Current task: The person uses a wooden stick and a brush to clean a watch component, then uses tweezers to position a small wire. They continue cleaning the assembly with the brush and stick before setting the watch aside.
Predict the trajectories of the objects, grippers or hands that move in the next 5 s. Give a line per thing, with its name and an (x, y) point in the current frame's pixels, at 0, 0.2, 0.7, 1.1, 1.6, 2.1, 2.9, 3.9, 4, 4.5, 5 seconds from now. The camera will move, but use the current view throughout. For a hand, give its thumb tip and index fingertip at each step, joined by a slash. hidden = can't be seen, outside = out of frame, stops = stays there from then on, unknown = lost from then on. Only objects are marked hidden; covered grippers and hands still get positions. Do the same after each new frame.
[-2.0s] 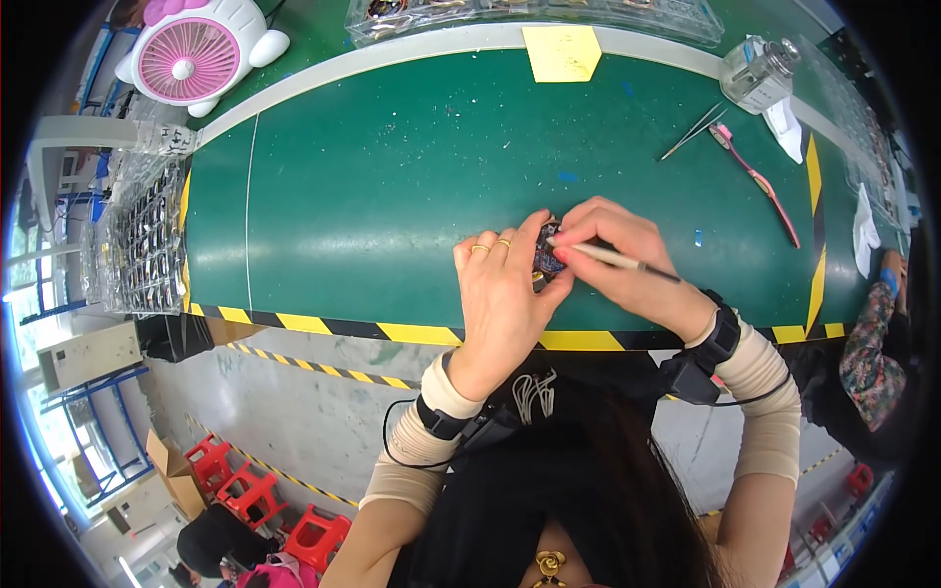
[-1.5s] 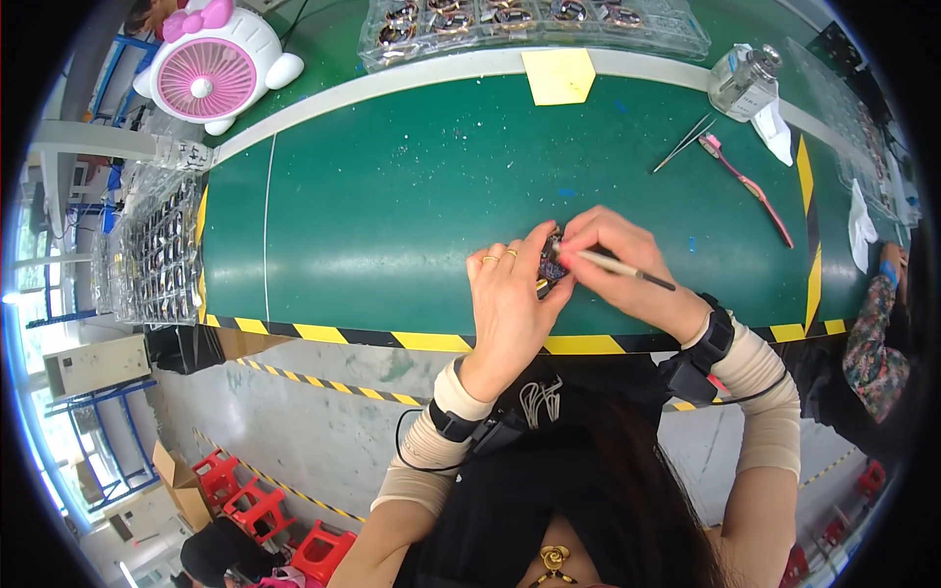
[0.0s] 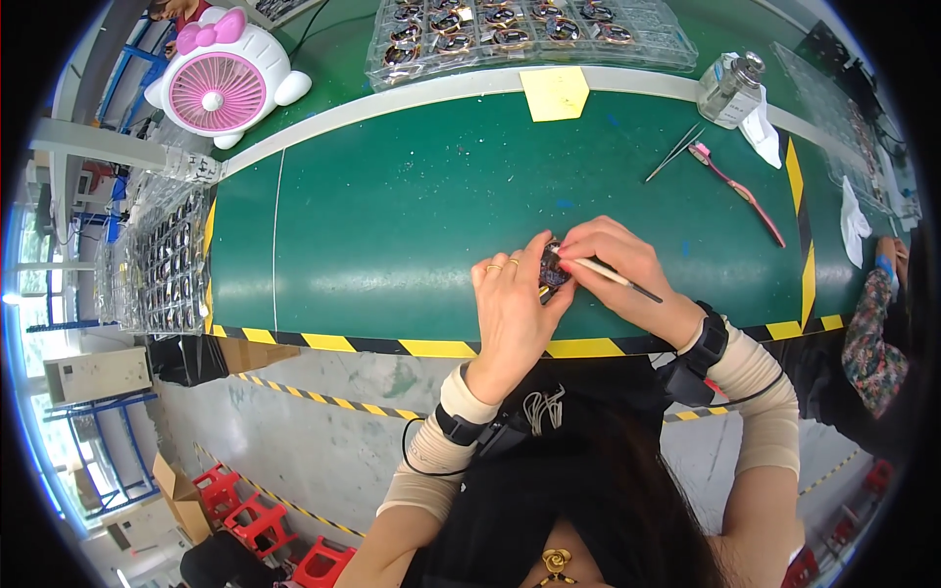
round watch assembly with battery: (551, 266) (552, 266) (555, 264) (556, 264) (563, 260) (560, 263) (556, 245) (562, 250) stops
wooden stick with black end: (610, 275) (610, 271) (613, 267) (614, 261) (650, 242) (618, 255) (624, 250) (627, 272) stops
left hand: (562, 278)/(546, 233) (562, 281)/(545, 234) (566, 279)/(548, 232) (568, 277)/(547, 231) (574, 284)/(544, 232) (570, 279)/(541, 245) (561, 278)/(526, 246) (566, 276)/(553, 222) stops
right hand: (566, 279)/(564, 267) (567, 277)/(566, 264) (572, 263)/(572, 254) (573, 254)/(570, 247) (594, 234)/(582, 225) (566, 258)/(577, 256) (590, 249)/(584, 230) (585, 272)/(588, 267) (585, 270)/(589, 265) (590, 266)/(595, 262) (592, 267)/(595, 263)

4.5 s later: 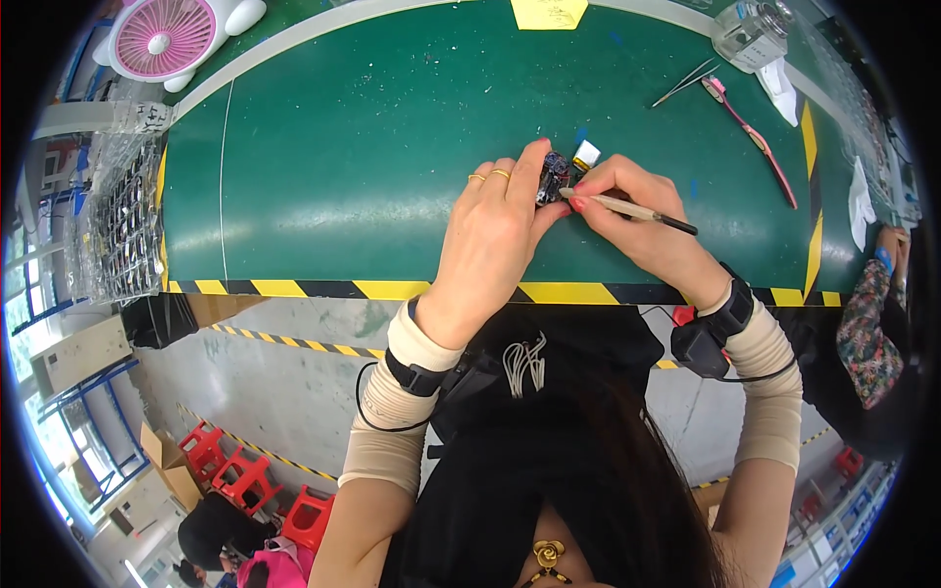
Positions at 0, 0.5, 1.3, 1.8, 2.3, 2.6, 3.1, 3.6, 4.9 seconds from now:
round watch assembly with battery: (553, 178) (552, 178) (552, 178) (551, 179) (549, 177) (550, 177) (553, 174) (552, 173) (472, 50)
wooden stick with black end: (629, 209) (629, 212) (625, 211) (627, 206) (626, 208) (628, 205) (632, 203) (632, 209) (681, 170)
left hand: (553, 212)/(541, 143) (555, 214)/(541, 143) (553, 213)/(538, 145) (554, 212)/(539, 146) (554, 208)/(536, 143) (555, 203)/(540, 142) (553, 210)/(540, 142) (555, 207)/(541, 142) (474, 66)/(460, 48)
right hand: (582, 199)/(588, 195) (584, 200)/(588, 196) (583, 202)/(583, 195) (578, 199)/(581, 191) (581, 197)/(585, 192) (581, 196)/(585, 190) (578, 205)/(583, 199) (587, 192)/(592, 189) (671, 221)/(663, 207)

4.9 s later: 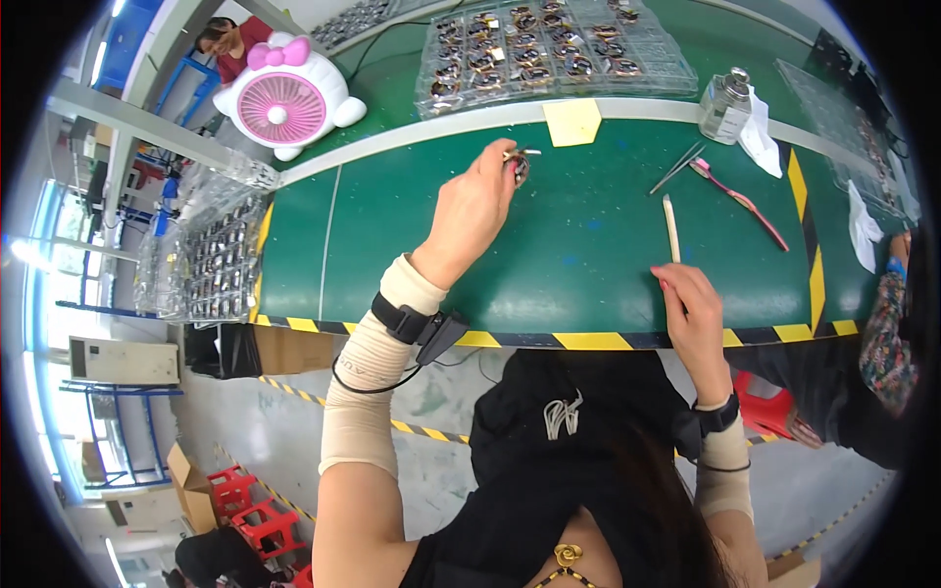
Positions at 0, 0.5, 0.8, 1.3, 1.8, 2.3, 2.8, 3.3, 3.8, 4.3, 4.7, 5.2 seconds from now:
round watch assembly with battery: (518, 166) (490, 174) (457, 154) (495, 168) (507, 186) (538, 210) (543, 219) (547, 220) (549, 213) (554, 199) (527, 209) (523, 209)
pink toothbrush: (743, 200) (743, 200) (743, 200) (737, 202) (782, 119) (602, 179) (608, 179) (611, 185) (628, 192) (624, 182) (604, 193) (605, 188)
left hand: (519, 177)/(510, 164) (487, 165)/(481, 169) (461, 142)/(461, 147) (481, 141)/(505, 159) (488, 148)/(518, 176) (542, 171)/(536, 200) (556, 185)/(535, 208) (558, 186)/(536, 206) (557, 195)/(529, 180) (565, 230)/(542, 199) (541, 234)/(525, 199) unknown
right hand: (669, 281)/(660, 270) (662, 286)/(654, 273) (661, 287)/(653, 275) (730, 194)/(728, 181) (757, 103)/(753, 105) (578, 194)/(578, 189) (587, 201)/(586, 198) (585, 202)/(590, 198) (590, 208)/(601, 204) (579, 204)/(594, 201) (555, 214)/(574, 206) (547, 215)/(570, 208)

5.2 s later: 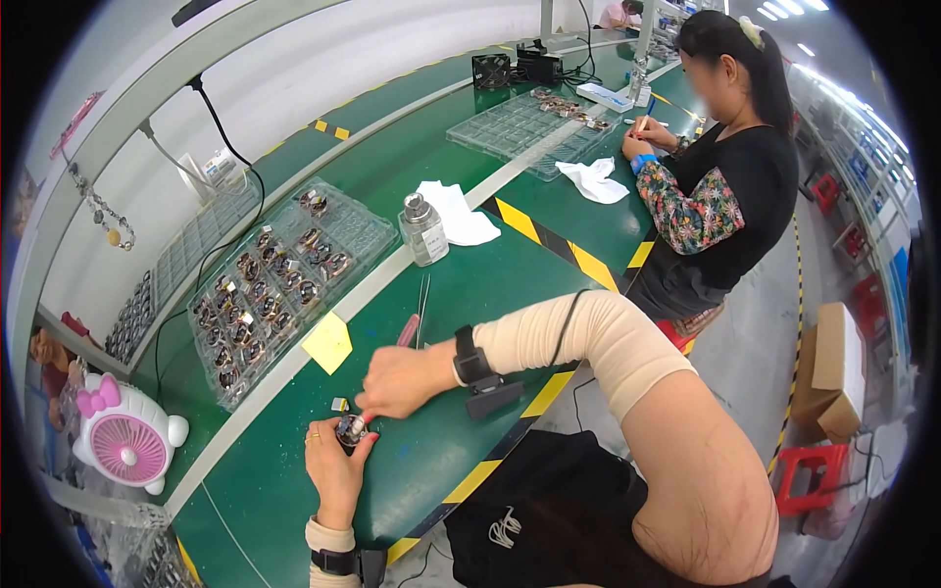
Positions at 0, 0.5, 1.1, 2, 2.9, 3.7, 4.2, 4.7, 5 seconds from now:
round watch assembly with battery: (351, 428) (348, 430) (369, 414) (359, 414) hidden (367, 433) (370, 430) stops
pink toothbrush: (391, 365) (392, 369) (439, 334) (433, 351) hidden (431, 354) (435, 350) (413, 363) (410, 363)
right hand: (369, 418)/(381, 399) (376, 420)/(382, 404) (409, 366)/(418, 355) (824, 498)/(815, 509) unknown

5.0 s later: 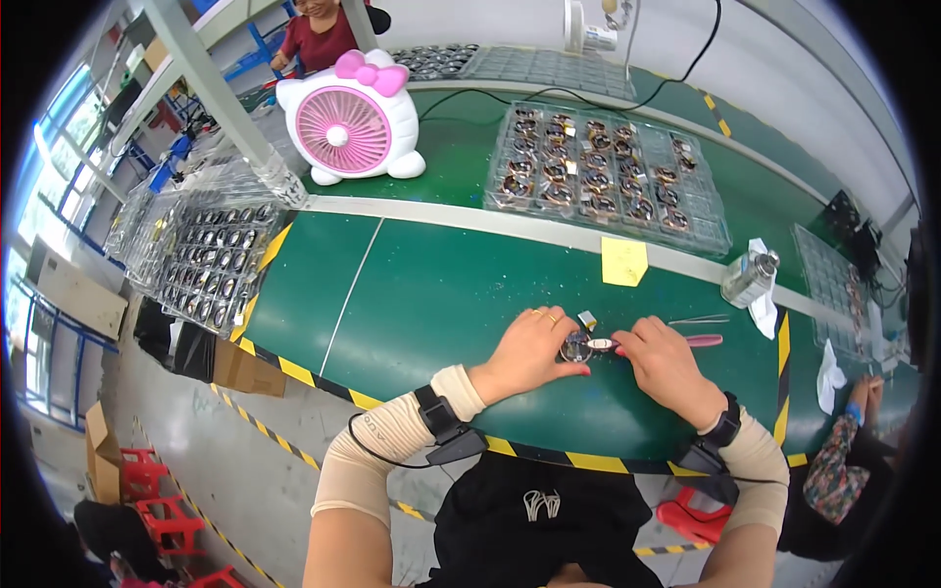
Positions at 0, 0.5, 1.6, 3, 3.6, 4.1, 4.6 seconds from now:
pink toothbrush: (656, 343) (823, 360) (647, 357) (638, 333) (642, 325) (639, 339) (637, 343)
right hand: (625, 351)/(620, 338) (782, 338)/(757, 326) (607, 362)/(621, 365) (602, 343)/(612, 340) (602, 336)/(613, 335) (605, 344)/(615, 344) (603, 344)/(615, 342)

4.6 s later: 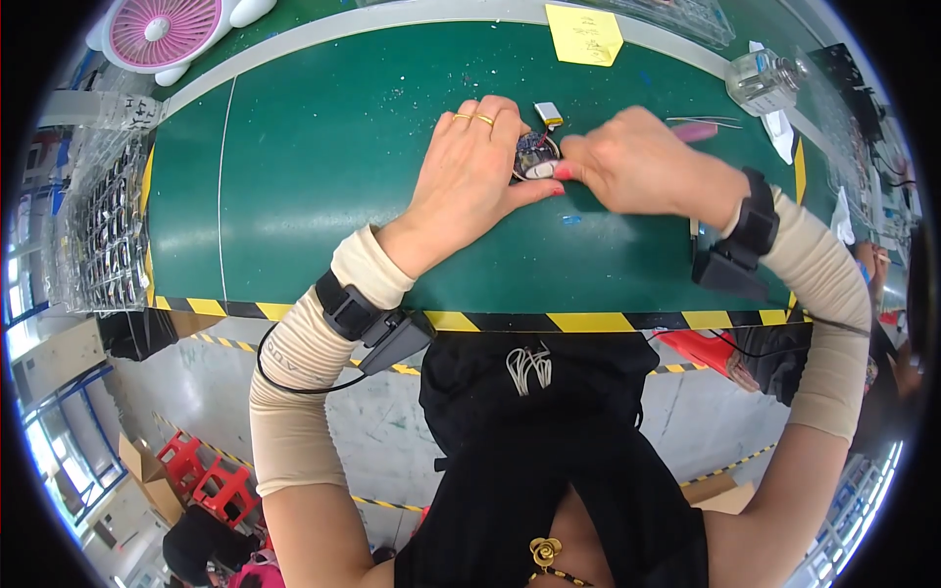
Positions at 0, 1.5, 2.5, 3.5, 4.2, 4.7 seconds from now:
wooden stick with black end: (694, 226) (690, 201) (662, 198) hidden hidden hidden
pink toothbrush: (625, 150) (740, 162) stops
metal tweezers: (704, 121) (704, 121) (698, 117) (633, 182) (632, 181) (628, 140)
left hand: (544, 187)/(521, 131) (552, 183)/(548, 125) (548, 186)/(537, 125) (545, 192)/(531, 132) stops
right hand: (573, 153)/(590, 149) (702, 242)/(680, 215) (716, 138)/(708, 102) (593, 179)/(589, 163) (597, 174)/(584, 161) (619, 138)/(592, 131)

